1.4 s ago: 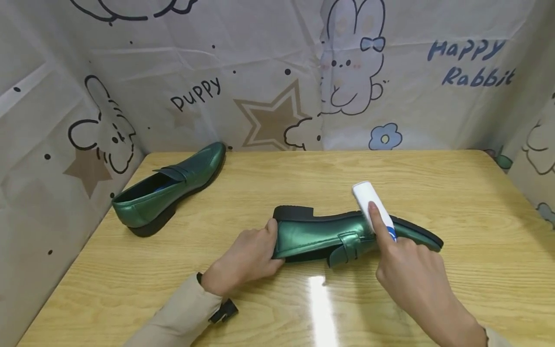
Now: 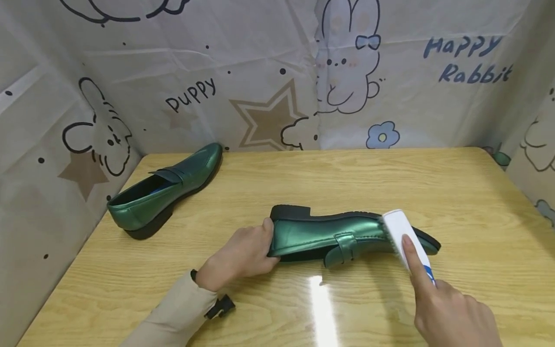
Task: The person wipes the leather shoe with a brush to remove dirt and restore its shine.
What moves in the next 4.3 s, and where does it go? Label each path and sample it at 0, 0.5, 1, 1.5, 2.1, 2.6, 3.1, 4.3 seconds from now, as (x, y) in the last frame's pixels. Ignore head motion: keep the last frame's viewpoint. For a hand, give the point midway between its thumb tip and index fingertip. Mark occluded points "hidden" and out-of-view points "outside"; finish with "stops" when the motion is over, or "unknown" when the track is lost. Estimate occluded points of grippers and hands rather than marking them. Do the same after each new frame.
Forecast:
green leather loafer: (343, 236) (344, 232) (345, 233) (345, 232) (344, 233) (345, 231) (344, 232) (308, 211)
white and blue shoe brush: (409, 246) (397, 211) (425, 237) (394, 219) (419, 237) (375, 220) (415, 229) (418, 227)
left hand: (268, 243) (269, 241) (269, 241) (268, 239) (268, 240) (269, 237) (269, 236) (241, 214)
right hand: (399, 258) (387, 225) (414, 249) (385, 231) (408, 247) (369, 235) (403, 241) (414, 232)

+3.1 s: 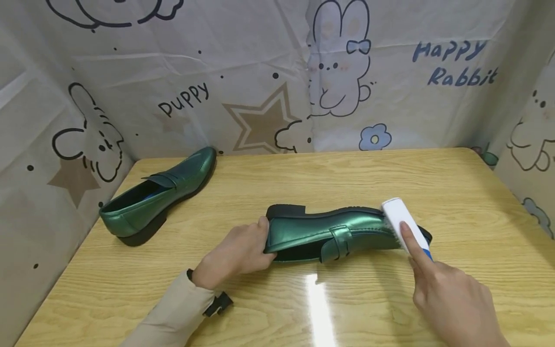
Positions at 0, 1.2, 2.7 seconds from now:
green leather loafer: (339, 233) (302, 213) hidden
left hand: (265, 240) (236, 217) unknown
right hand: (396, 241) (407, 231) unknown

